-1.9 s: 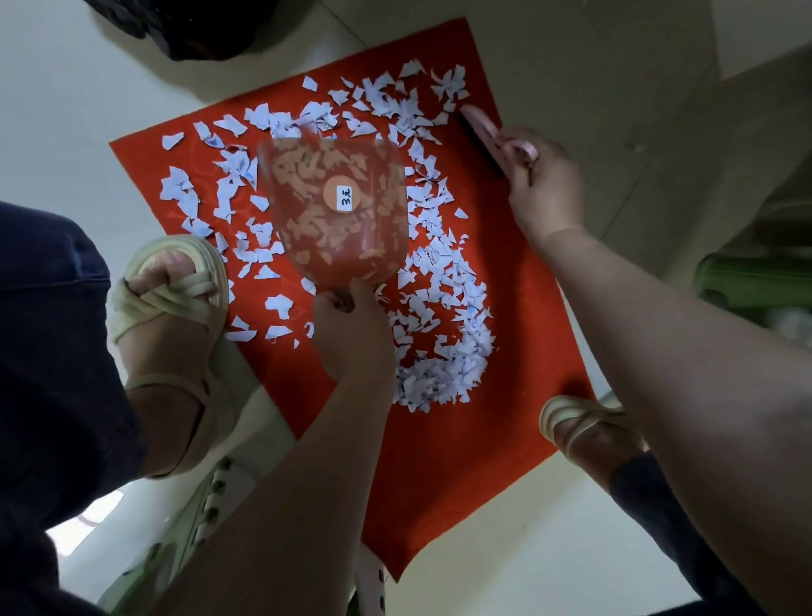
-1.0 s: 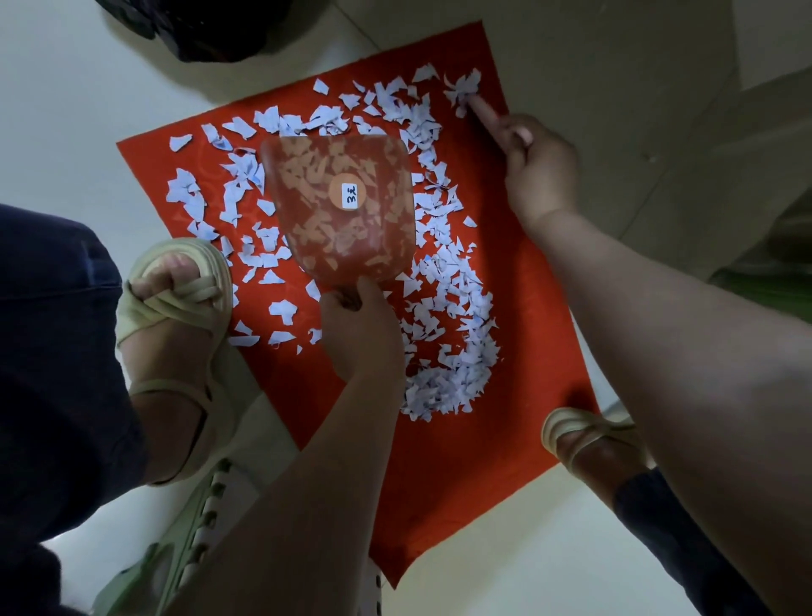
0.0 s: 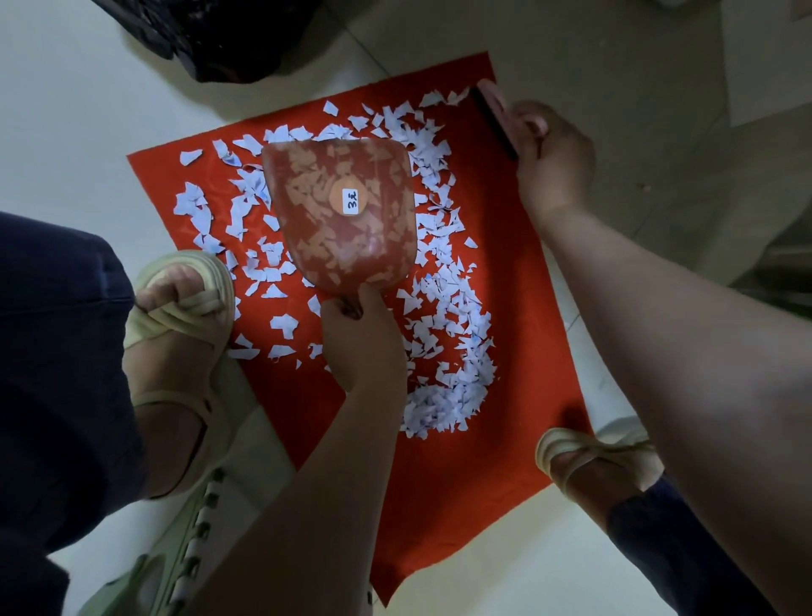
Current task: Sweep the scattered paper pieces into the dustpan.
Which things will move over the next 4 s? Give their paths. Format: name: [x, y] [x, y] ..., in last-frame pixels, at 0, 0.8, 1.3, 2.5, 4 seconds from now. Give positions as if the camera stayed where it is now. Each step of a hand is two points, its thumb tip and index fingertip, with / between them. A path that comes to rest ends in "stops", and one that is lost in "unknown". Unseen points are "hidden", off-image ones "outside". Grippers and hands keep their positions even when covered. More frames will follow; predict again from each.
translucent orange dustpan: [343, 212] [326, 209] [322, 207] [309, 243] [359, 323]
small pink hand brush: [499, 119] [469, 122] [504, 67] [442, 193] [491, 283]
white paper scraps: [391, 262] [385, 259] [384, 261] [377, 287] [411, 336]
left hand: [362, 286]/[369, 303] [348, 280]/[360, 296] [342, 278]/[353, 297] [329, 323]/[329, 353] [316, 375]/[305, 403]
right hand: [524, 120]/[511, 119] [491, 130]/[478, 123] [527, 71]/[516, 59] [479, 198]/[457, 185] [511, 291]/[501, 276]

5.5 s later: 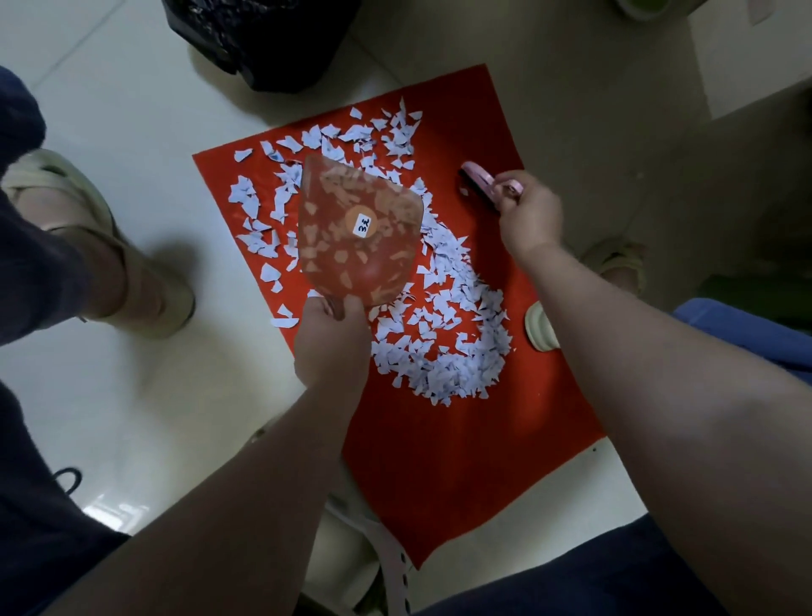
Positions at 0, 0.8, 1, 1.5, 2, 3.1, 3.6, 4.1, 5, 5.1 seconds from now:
translucent orange dustpan: [359, 230] [343, 223] [339, 222] [323, 209] [324, 207] [316, 201] [306, 201] [294, 204] [278, 211] [277, 211]
small pink hand brush: [482, 184] [454, 190] [454, 182] [446, 156] [428, 171] [408, 133] [393, 116] [374, 108] [359, 105] [353, 89]
white paper scraps: [401, 265] [398, 263] [395, 264] [391, 257] [391, 257] [387, 255] [386, 256] [382, 257] stops
left hand: [344, 299]/[343, 319] [335, 289]/[337, 310] [335, 291]/[336, 311] [328, 275]/[331, 297] [330, 268]/[337, 290] [328, 261]/[333, 282] [320, 265]/[327, 285] [309, 268]/[320, 286] [298, 273]/[310, 289] [297, 272]/[311, 290]
right hand: [503, 190]/[492, 179] [475, 174]/[472, 182] [480, 170]/[473, 176] [477, 149]/[465, 153] [456, 140]/[449, 154] [448, 93]/[427, 113] [425, 82]/[411, 108] [407, 70]/[395, 99] [393, 68]/[380, 97] [375, 58]/[373, 89]

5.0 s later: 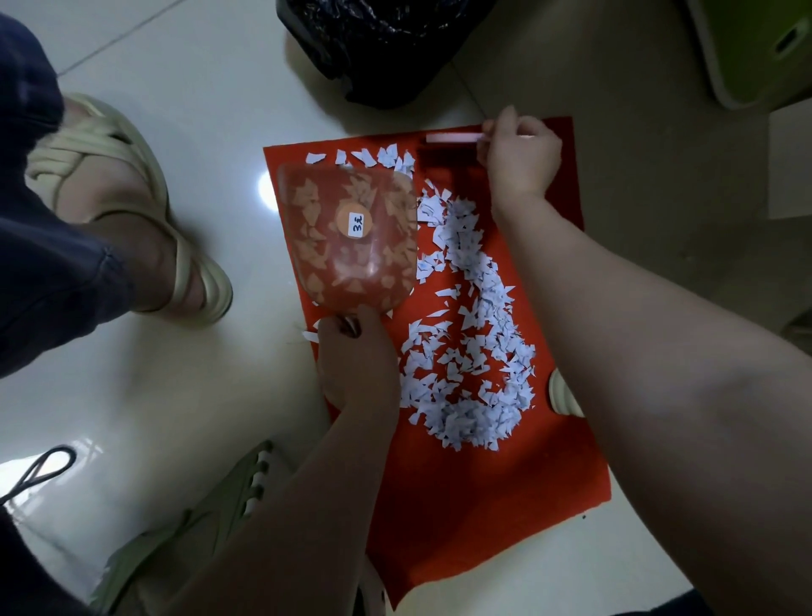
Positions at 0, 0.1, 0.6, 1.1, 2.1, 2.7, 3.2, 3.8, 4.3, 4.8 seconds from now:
translucent orange dustpan: [349, 235] [348, 235] [334, 232] [335, 230] [303, 226] [266, 228] [243, 230] [229, 238] [218, 236] [218, 236]
small pink hand brush: [454, 144] [453, 126] [435, 129] [421, 127] [390, 132] [373, 157] [344, 152] [341, 169] [323, 170] [307, 163]
white paper scraps: [433, 300] [432, 299] [429, 298] [430, 299] [424, 304] [426, 308] [417, 309] [413, 318] [410, 320] [406, 320]
left hand: [355, 303]/[361, 320] [355, 302]/[362, 320] [346, 302]/[351, 317] [343, 301]/[354, 316] [315, 299]/[337, 321] [283, 306]/[308, 326] [268, 311]/[293, 328] [256, 320]/[283, 332] [249, 320]/[276, 335] [248, 321]/[277, 335]
right hand: [501, 116]/[479, 141] [485, 101]/[474, 132] [477, 100]/[462, 131] [458, 92]/[445, 122] [430, 93]/[411, 120] [414, 115]/[396, 138] [387, 109]/[367, 130] [381, 129]/[365, 126] [352, 138]/[342, 128] [337, 144]/[325, 130]

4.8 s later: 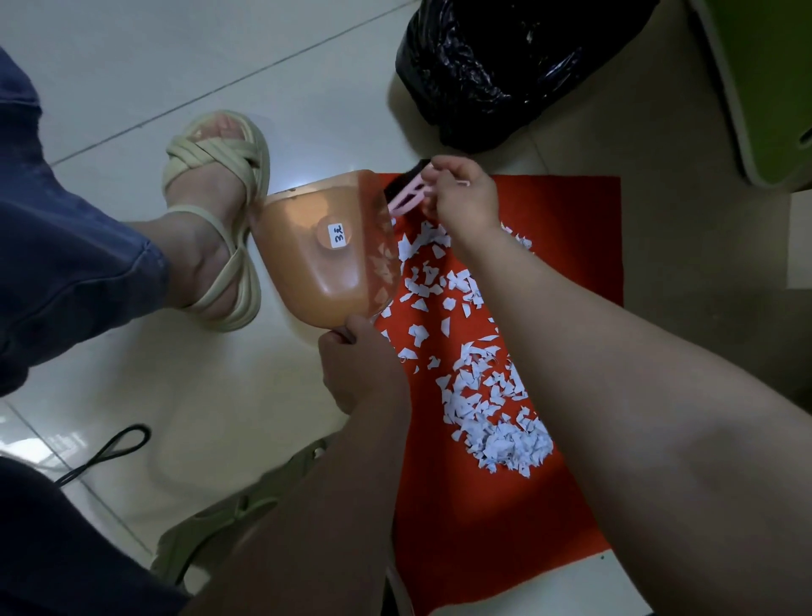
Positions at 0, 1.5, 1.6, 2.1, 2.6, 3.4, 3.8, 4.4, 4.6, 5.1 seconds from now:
translucent orange dustpan: [327, 245] [323, 247] [322, 247] [317, 249] [316, 248] [325, 256] [322, 258] [323, 262] [324, 264] [335, 264]
small pink hand brush: [409, 193] [408, 255] [416, 263] [397, 276] [400, 293] [435, 311] [430, 334] [418, 351] [414, 355] [443, 357]
white paper scraps: [476, 339] [483, 359] [484, 357] [484, 358] [487, 358] [496, 366] [499, 366] [506, 371] stops
left hand: [342, 323]/[360, 338] [323, 318]/[347, 332] [320, 316]/[343, 331] [318, 317]/[343, 331] [317, 317]/[342, 332] [322, 318]/[346, 335] [318, 316]/[347, 337] [321, 315]/[350, 338] [323, 320]/[352, 338] [333, 321]/[360, 340]
right hand: [438, 180]/[430, 168] [439, 233]/[424, 224] [451, 242]/[434, 234] [426, 256]/[413, 244] [423, 270]/[411, 260] [460, 290]/[446, 280] [452, 313]/[437, 306] [437, 331]/[422, 329] [435, 336]/[418, 333] [464, 339]/[448, 336]

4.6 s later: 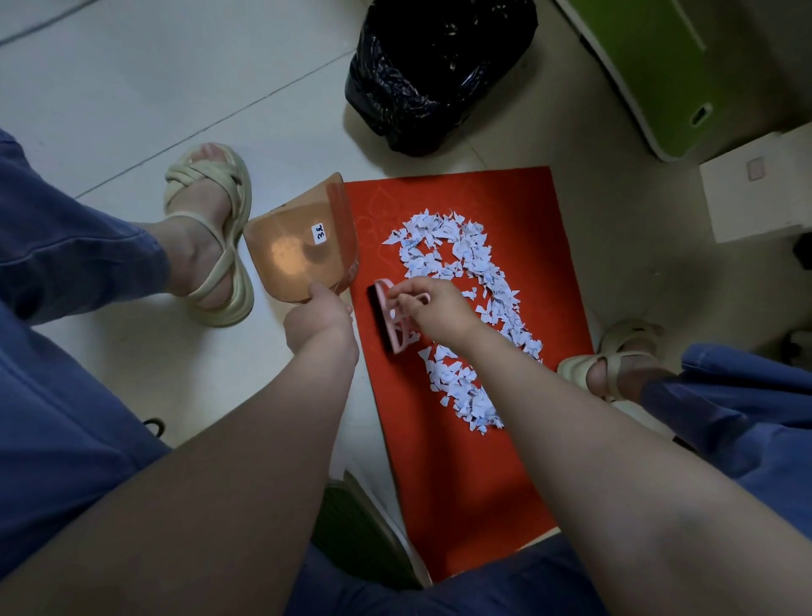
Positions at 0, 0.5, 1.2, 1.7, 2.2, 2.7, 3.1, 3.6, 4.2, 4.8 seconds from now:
translucent orange dustpan: [303, 241] [312, 241] [322, 242] [321, 246] [316, 246] [316, 244] [317, 242] [329, 241] [335, 238] [352, 242]
small pink hand brush: [390, 315] [415, 315] [406, 280] [415, 266] [410, 261] [421, 263] [416, 237] [423, 262] [411, 217] [427, 254]
left hand: [308, 290]/[334, 301] [317, 291]/[341, 303] [330, 290]/[343, 307] [332, 297]/[340, 310] [330, 301]/[340, 315] [330, 298]/[342, 312] [329, 297]/[341, 311] [338, 298]/[351, 314] [344, 296]/[356, 313] [356, 300]/[366, 317]
right hand: [405, 297]/[390, 296] [430, 297]/[416, 296] [432, 262]/[418, 256] [444, 246]/[429, 239] [441, 244]/[427, 237] [447, 243]/[434, 236] [437, 219]/[429, 211] [440, 237]/[434, 248] [430, 204]/[426, 212] [442, 235]/[441, 238]

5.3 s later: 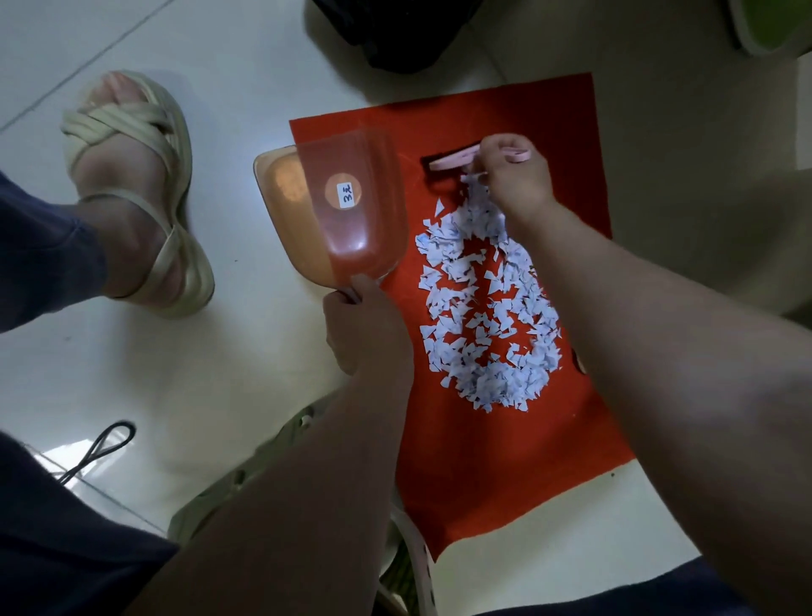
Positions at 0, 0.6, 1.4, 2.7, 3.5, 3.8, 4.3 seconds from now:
translucent orange dustpan: [334, 206] [343, 207] [355, 212] [387, 223] stops
small pink hand brush: [455, 160] [481, 168] [500, 206] [526, 260] [563, 192] [525, 239] [534, 256]
white paper scraps: [488, 297] [492, 299] [492, 303] [492, 312] stops
left hand: [346, 279]/[366, 295] [353, 281]/[371, 295] [367, 285]/[382, 297] [395, 295]/[408, 310] stops
right hand: [486, 143]/[482, 146] [513, 156]/[509, 157] [538, 196]/[529, 199] [566, 254]/[554, 255] [599, 191]/[578, 197] [573, 236]/[551, 240] [583, 246]/[555, 266]

